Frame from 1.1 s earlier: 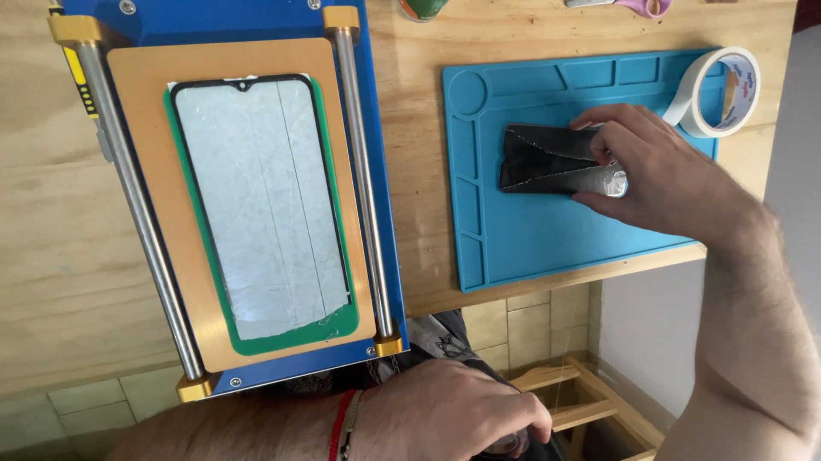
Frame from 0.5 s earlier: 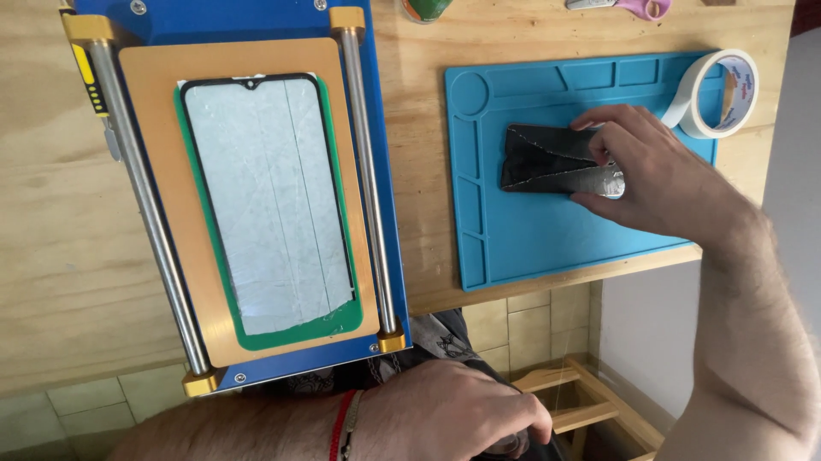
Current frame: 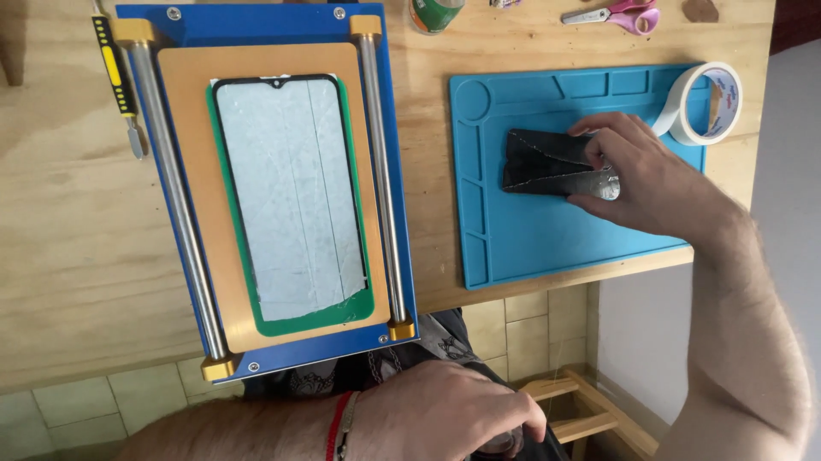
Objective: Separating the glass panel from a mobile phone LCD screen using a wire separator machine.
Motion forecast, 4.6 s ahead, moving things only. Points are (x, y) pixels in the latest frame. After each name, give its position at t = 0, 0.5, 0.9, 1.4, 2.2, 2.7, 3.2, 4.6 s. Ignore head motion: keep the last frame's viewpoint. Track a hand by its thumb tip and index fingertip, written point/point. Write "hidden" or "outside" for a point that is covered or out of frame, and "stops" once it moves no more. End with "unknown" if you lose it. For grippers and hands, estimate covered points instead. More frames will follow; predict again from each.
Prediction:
small round wire spool: hidden hidden hidden hidden hidden hidden (202, 394) (11, 334)
left hand: outside/(539, 431) outside/(536, 434) outside/(534, 432) outside/(532, 436) outside (249, 371)/(205, 409) (247, 355)/(215, 392) outside
right hand: (578, 202)/(600, 172) (578, 200)/(601, 170) (579, 201)/(601, 170) (583, 201)/(606, 173) (653, 304)/(678, 299) (550, 410)/(591, 363) (544, 399)/(595, 354) (22, 45)/(61, 47)

